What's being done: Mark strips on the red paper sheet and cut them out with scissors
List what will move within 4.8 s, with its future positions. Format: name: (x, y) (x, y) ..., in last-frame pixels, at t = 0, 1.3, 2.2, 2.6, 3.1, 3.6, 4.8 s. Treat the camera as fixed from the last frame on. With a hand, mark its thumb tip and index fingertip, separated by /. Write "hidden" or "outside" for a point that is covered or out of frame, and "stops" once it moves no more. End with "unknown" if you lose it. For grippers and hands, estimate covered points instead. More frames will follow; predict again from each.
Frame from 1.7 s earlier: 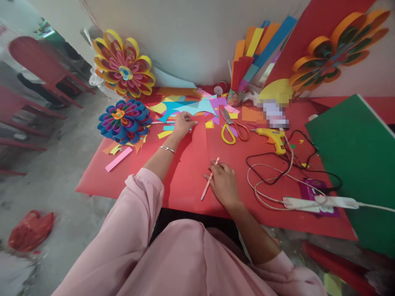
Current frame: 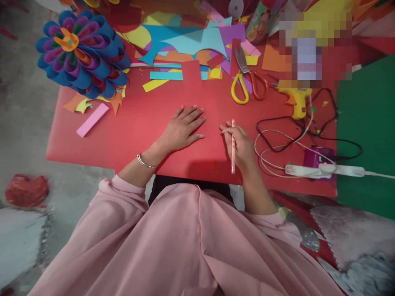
pink pencil: (233, 146) (230, 152) (228, 165) (227, 165) (228, 164) (227, 146) (227, 147)
red paper strip: (196, 107) (197, 116) (206, 122) (207, 122) stops
left hand: (205, 136)/(207, 120) (204, 140)/(206, 120) (204, 148)/(210, 128) stops
right hand: (226, 133)/(221, 134) (223, 137)/(218, 135) (223, 150)/(218, 145) (224, 149)/(219, 144) (223, 149)/(218, 144) (221, 136)/(219, 129) (216, 136)/(218, 133)

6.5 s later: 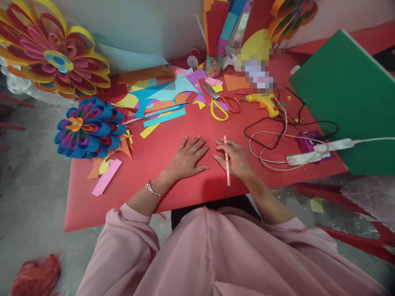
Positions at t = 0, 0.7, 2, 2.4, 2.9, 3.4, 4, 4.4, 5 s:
pink pencil: (227, 160) (227, 159) (225, 162) (222, 133) (219, 132) (218, 132) (229, 167) (244, 206) (246, 201)
left hand: (210, 168)/(209, 148) (210, 168)/(209, 144) (209, 169)/(205, 136) (209, 169)/(206, 134) stops
right hand: (215, 155)/(215, 150) (214, 155)/(214, 150) (213, 158)/(213, 153) (209, 123)/(208, 123) (207, 125)/(205, 126) (207, 125)/(205, 126) (216, 157)/(214, 158) (227, 190)/(224, 189) (228, 188)/(222, 184)

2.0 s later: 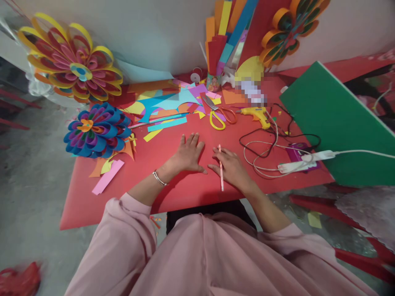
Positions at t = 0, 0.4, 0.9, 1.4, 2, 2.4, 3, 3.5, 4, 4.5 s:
pink pencil: (221, 168) (219, 140) (216, 140) (215, 139) (225, 172) (237, 209) (240, 204) (224, 176) stops
red paper strip: (204, 150) (202, 152) (199, 151) (199, 152) (201, 150) (201, 148) (202, 151) (202, 151) (198, 152) (195, 153)
left hand: (206, 174)/(203, 143) (206, 174)/(204, 141) (207, 174)/(203, 140) (207, 174)/(202, 139) (206, 173)/(203, 139) (208, 172)/(205, 138) (207, 172)/(204, 139) (206, 173)/(203, 140) (204, 175)/(200, 141) (198, 176)/(195, 142)
right hand: (211, 164)/(210, 159) (208, 131)/(206, 130) (205, 133)/(204, 133) (205, 132)/(204, 133) (213, 162)/(211, 163) (222, 194)/(219, 193) (223, 191)/(218, 187) (214, 167)/(211, 166) stops

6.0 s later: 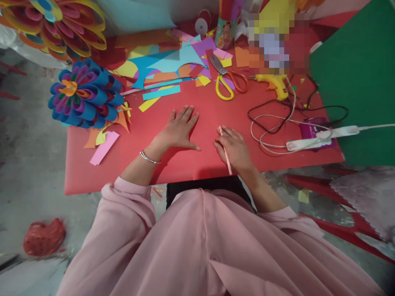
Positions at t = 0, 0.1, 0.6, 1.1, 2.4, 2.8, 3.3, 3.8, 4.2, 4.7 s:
pink pencil: (225, 150) (225, 150) (225, 151) (226, 152) (226, 150) (226, 150) (226, 150) (227, 152) (220, 121) (211, 112)
right hand: (215, 143)/(214, 142) (215, 143)/(214, 142) (216, 143)/(214, 143) (216, 143)/(214, 142) (215, 143)/(213, 142) (215, 143)/(213, 142) (215, 142)/(214, 142) (216, 143)/(214, 141) (207, 111)/(205, 107) (201, 103)/(199, 104)

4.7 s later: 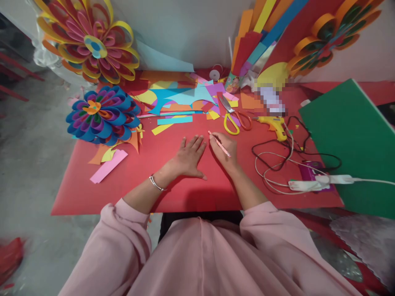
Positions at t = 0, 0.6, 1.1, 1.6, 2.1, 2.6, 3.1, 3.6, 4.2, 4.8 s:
pink pencil: (219, 144) (219, 144) (223, 162) (237, 228) (242, 225) (227, 197) (229, 195) (229, 189) (217, 124) (210, 122)
red paper strip: (200, 156) (200, 157) (200, 155) (201, 153) (201, 153) (201, 154) (199, 154) (204, 167) stops
right hand: (211, 135)/(208, 135) (212, 135)/(208, 136) (214, 154)/(210, 155) (223, 210)/(218, 209) (225, 207)/(220, 208) (216, 190)/(216, 184) (219, 187)/(218, 181) (218, 181)/(218, 176) (208, 118)/(209, 121) (200, 120)/(204, 120)

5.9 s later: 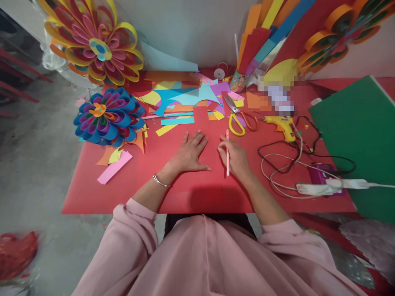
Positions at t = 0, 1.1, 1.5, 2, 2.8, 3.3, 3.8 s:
pink pencil: (228, 153) (227, 161) stops
right hand: (220, 148)/(218, 148) (221, 157)/(217, 157) stops

